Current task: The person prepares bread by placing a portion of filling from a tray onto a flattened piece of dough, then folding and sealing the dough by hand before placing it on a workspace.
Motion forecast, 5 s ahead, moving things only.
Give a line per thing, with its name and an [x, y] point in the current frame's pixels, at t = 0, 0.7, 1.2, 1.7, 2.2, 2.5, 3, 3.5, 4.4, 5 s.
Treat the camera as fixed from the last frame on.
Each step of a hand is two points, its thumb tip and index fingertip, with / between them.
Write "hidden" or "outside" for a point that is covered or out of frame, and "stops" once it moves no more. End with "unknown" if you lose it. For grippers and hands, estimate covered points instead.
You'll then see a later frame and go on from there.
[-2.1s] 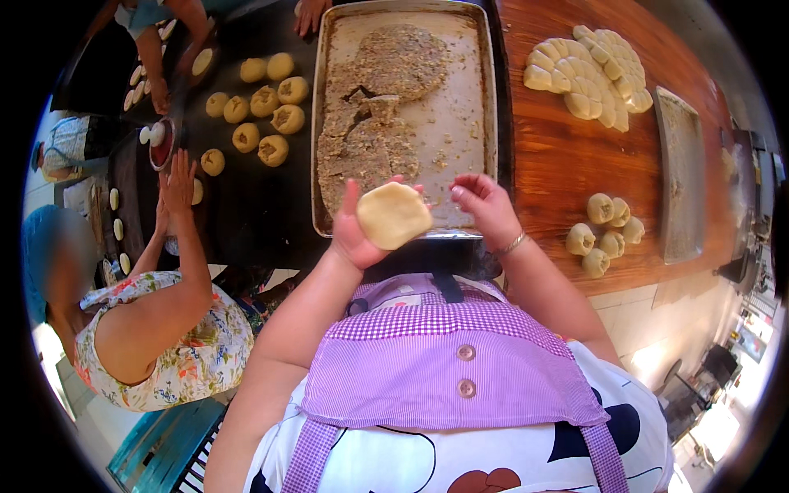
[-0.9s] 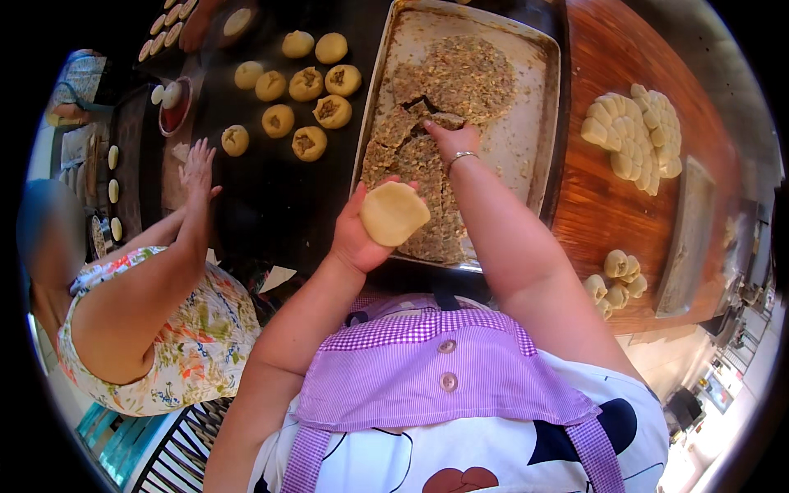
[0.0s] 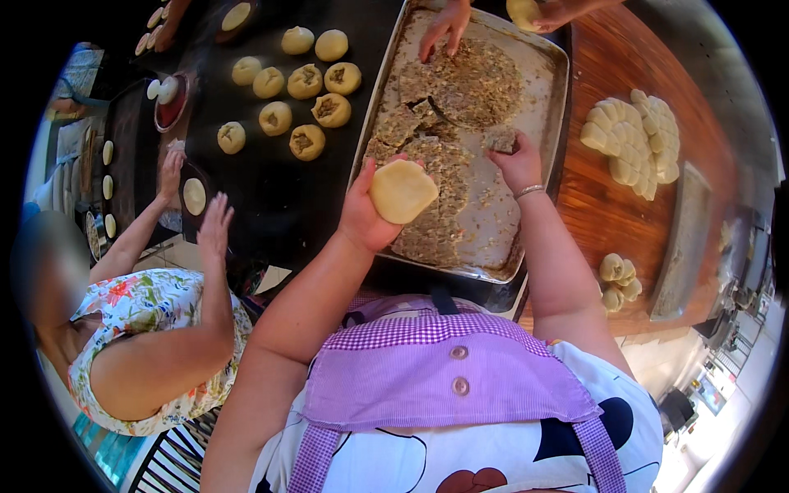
pale dough round shaped into a bun: [402, 191] [402, 206] [387, 212] [392, 212] [400, 217] [405, 218] [415, 220] [422, 219] [466, 210] [473, 217]
chunk of brown nut filling: [499, 138] hidden hidden hidden [488, 155] [495, 173] [498, 169] [503, 180] [515, 216] [508, 224]
left hand: [369, 159]/[406, 156] [374, 176]/[406, 172] [364, 185]/[392, 181] [369, 184]/[396, 180] [380, 189]/[405, 186] [383, 188]/[411, 186] [397, 190]/[421, 188] [400, 186]/[428, 188] [451, 176]/[478, 181] [469, 181]/[493, 183]
right hand: [487, 149]/[501, 136] [464, 147]/[435, 133] [472, 144]/[450, 143] [488, 152]/[469, 146] [496, 170]/[481, 145] [489, 178]/[490, 164] [490, 182]/[496, 159] [483, 175]/[484, 164] [499, 192]/[496, 185] [494, 210]/[497, 184]

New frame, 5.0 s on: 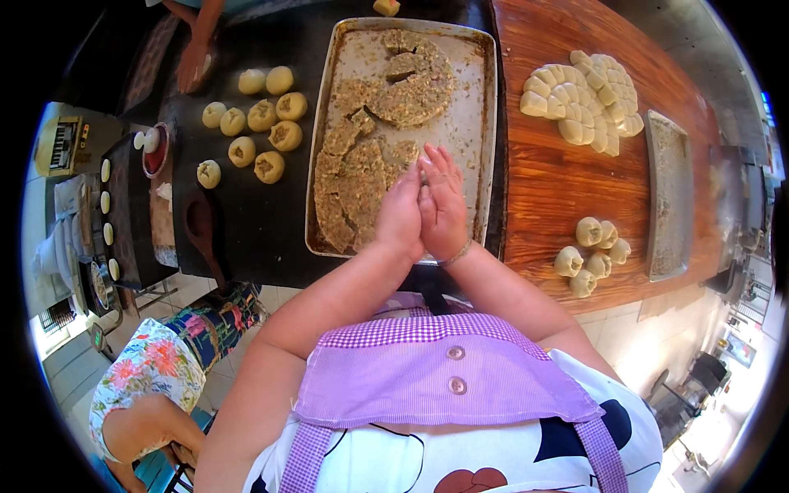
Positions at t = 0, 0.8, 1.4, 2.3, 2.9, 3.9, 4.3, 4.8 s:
pale dough round shaped into a bun: [416, 201] [422, 206] [455, 190] [455, 194] [451, 179] [457, 178] [450, 187] [469, 182]
chunk of brown nut filling: [419, 188] [412, 196] [450, 178] [457, 197] [459, 187] [457, 183] [448, 184] [472, 173]
left hand: [404, 168]/[430, 167] [383, 171]/[409, 168] [429, 154]/[453, 153] [450, 168]/[456, 159] [452, 164]/[457, 154] [450, 169]/[455, 151] [422, 159]/[453, 153] [428, 159]/[459, 150]
right hand: [424, 187]/[421, 162] [472, 164]/[474, 153] [494, 168]/[456, 155] [509, 160]/[460, 165] [476, 159]/[452, 152] [469, 169]/[466, 146] [480, 184]/[478, 153] [500, 171]/[482, 148]

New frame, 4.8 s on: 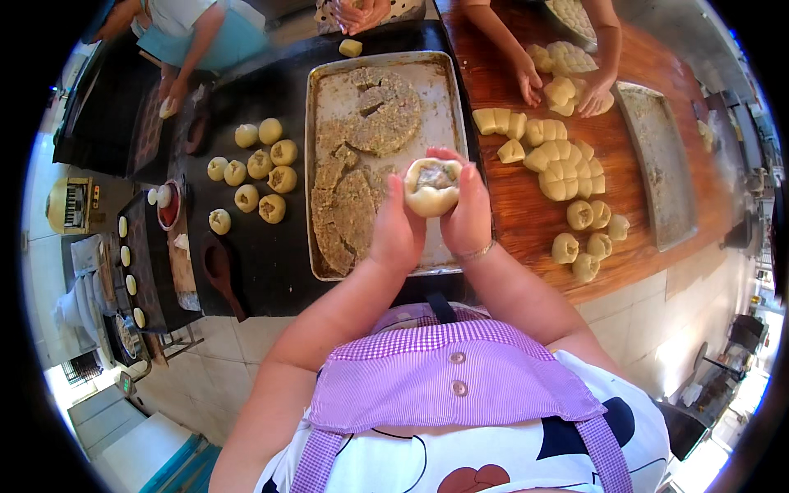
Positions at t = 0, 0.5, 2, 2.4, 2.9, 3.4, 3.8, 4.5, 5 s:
pale dough round shaped into a bun: [433, 187] [430, 208] hidden [419, 224] [414, 234] [409, 224] [396, 252] [279, 248] [245, 230]
left hand: [394, 175]/[421, 162] [438, 204]/[437, 179] [440, 230]/[440, 203] [438, 237]/[421, 188] [414, 219]/[421, 207] [429, 230]/[411, 193] [397, 248]/[397, 218] [254, 241]/[268, 233] [251, 232]/[237, 228]
right hand: [453, 171]/[438, 155] [441, 195]/[438, 195] [451, 195]/[415, 201] [427, 191]/[407, 195] [432, 198]/[406, 198] [427, 196]/[401, 197] [404, 205]/[381, 213] [379, 216]/[372, 216] [506, 192]/[520, 180]

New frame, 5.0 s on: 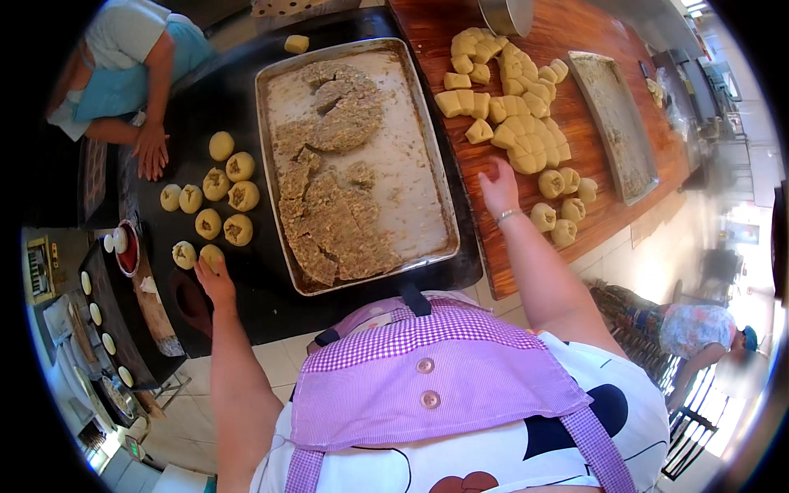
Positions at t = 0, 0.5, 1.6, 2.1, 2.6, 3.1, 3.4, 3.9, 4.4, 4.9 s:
pale dough piece: [480, 131] [467, 145] hidden [511, 210] [492, 213] [489, 216] [490, 216] [338, 231] [316, 256] [316, 252]
left hand: [218, 258]/[202, 256] [265, 280]/[261, 266] [321, 259]/[324, 252] [324, 261]/[327, 254] [341, 258]/[344, 252] [370, 253]/[376, 245] [383, 250]/[386, 241] [301, 217]/[339, 200] [299, 242]/[317, 232] [320, 246]/[321, 228]
right hand: [478, 173]/[489, 159] [461, 154]/[475, 138] [467, 195]/[482, 170] [464, 206]/[479, 178] [493, 209]/[515, 189] [492, 222]/[516, 217] [491, 219]/[497, 212] [400, 197]/[390, 174] [377, 182]/[349, 160] [371, 187]/[361, 151]

